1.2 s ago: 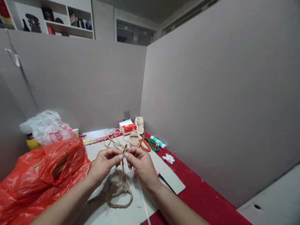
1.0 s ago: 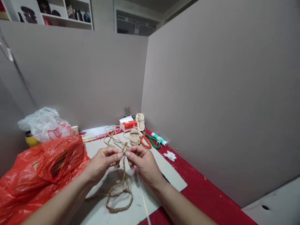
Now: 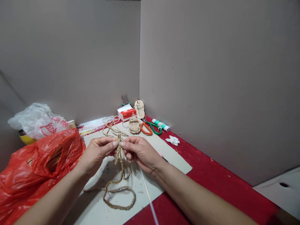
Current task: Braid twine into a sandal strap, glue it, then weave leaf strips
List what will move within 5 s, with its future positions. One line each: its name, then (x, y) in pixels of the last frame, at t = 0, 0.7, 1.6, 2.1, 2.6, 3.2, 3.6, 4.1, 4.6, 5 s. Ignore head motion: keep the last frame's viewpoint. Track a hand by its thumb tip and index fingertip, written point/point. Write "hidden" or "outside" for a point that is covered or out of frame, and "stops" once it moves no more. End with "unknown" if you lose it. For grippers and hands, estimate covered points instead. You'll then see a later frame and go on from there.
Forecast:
braided twine rope: (121, 160) (123, 162) (120, 166) (120, 165) (120, 164) (122, 160) (121, 160) (123, 163) (124, 163) (123, 161)
left hand: (119, 144)/(119, 143) (116, 142)/(115, 142) (112, 136)/(108, 145) (112, 136)/(111, 142) (113, 136)/(112, 141) (109, 135)/(109, 140) (116, 139)/(115, 144) (117, 141)/(118, 142) (117, 140)/(117, 138) (116, 140)/(115, 136)
right hand: (119, 143)/(124, 149) (116, 146)/(119, 150) (118, 151)/(119, 155) (116, 153)/(114, 144) (118, 152)/(113, 144) (122, 142)/(121, 137) (120, 147)/(117, 137) (120, 147)/(116, 138) (120, 148)/(115, 138) (121, 148)/(115, 140)

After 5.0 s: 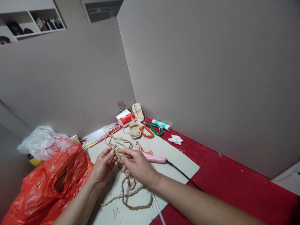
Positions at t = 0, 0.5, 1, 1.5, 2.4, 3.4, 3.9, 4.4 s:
braided twine rope: (126, 172) (123, 168) (123, 168) (121, 170) (120, 168) (121, 164) (122, 162) (120, 161)
pink hot glue gun: (150, 157) (150, 157) (150, 157) (141, 163) (153, 133) (124, 149) (126, 145) (122, 150)
left hand: (115, 151)/(115, 147) (116, 151)/(116, 146) (116, 152)/(118, 148) (114, 154)/(116, 152) (115, 156)/(114, 155) (117, 153)/(117, 153) (117, 154)/(116, 153) (114, 152)/(113, 151)
right hand: (122, 159)/(116, 152) (122, 160)/(116, 153) (122, 156)/(117, 152) (155, 166)/(141, 150) (149, 141)/(151, 142) (123, 161)/(124, 159) (125, 153)/(123, 148) (123, 158)/(119, 150)

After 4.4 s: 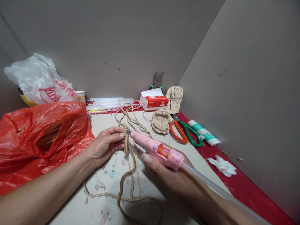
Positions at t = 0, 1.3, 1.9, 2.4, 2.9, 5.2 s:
braided twine rope: (131, 153) (130, 152) (129, 151) (128, 150) (128, 150) (123, 142)
pink hot glue gun: (156, 150) hidden (154, 153) (153, 154) (153, 155) (170, 157)
left hand: (127, 136)/(124, 134) (125, 136)/(124, 133) (123, 134)/(123, 131) (122, 133)/(122, 130) (122, 132)/(121, 129) (116, 129)/(116, 126)

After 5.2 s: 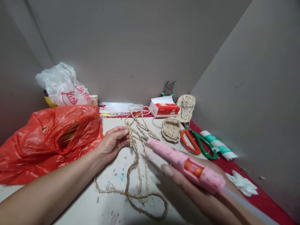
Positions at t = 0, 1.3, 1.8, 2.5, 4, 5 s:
braided twine rope: (134, 146) (150, 168) (152, 165) (153, 169) (154, 165) (157, 161)
pink hot glue gun: (184, 165) (206, 146) stops
left hand: (128, 133)/(127, 130) (151, 152)/(148, 150) (152, 154)/(149, 151) (155, 157)/(150, 154) (159, 169)/(156, 167) (156, 173)/(159, 158)
right hand: (168, 162)/(159, 152) (161, 160)/(158, 157) (160, 172)/(160, 172) (154, 171)/(159, 180) (162, 163)/(157, 160) (167, 165)/(163, 156)

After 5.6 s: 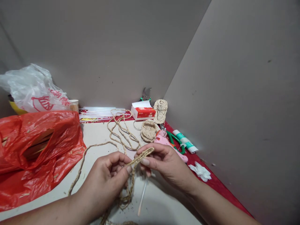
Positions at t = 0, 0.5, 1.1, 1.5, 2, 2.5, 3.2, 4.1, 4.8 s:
braided twine rope: (134, 164) (136, 164) (140, 156) (141, 155) (136, 162) (136, 163) (139, 165) stops
left hand: (135, 166)/(135, 172) (137, 165)/(134, 169) (135, 172)/(130, 159) (120, 160)/(119, 171) (134, 172)/(132, 161) (138, 176)/(130, 153) (132, 174)/(133, 174) (132, 175)/(133, 173) (133, 176)/(136, 175)
right hand: (141, 161)/(137, 155) (139, 166)/(138, 156) (143, 156)/(142, 151) (143, 154)/(145, 151) (141, 159)/(143, 156) (143, 159)/(144, 154) (147, 162)/(142, 152) (145, 164)/(141, 162) (142, 172)/(139, 165)

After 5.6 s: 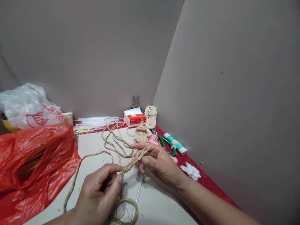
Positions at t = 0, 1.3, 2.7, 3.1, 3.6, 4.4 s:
braided twine rope: (129, 166) (116, 182) (102, 180) (102, 179) (108, 171) (111, 175)
left hand: (120, 178)/(123, 176) (116, 161)/(124, 163) (105, 160)/(112, 158) (106, 159)/(109, 156) (104, 150)/(106, 150) (105, 150)/(103, 147)
right hand: (141, 160)/(131, 150) (122, 154)/(114, 160) (107, 145)/(108, 148) (107, 147)/(104, 148) (107, 149)/(109, 148) (104, 151)/(107, 150)

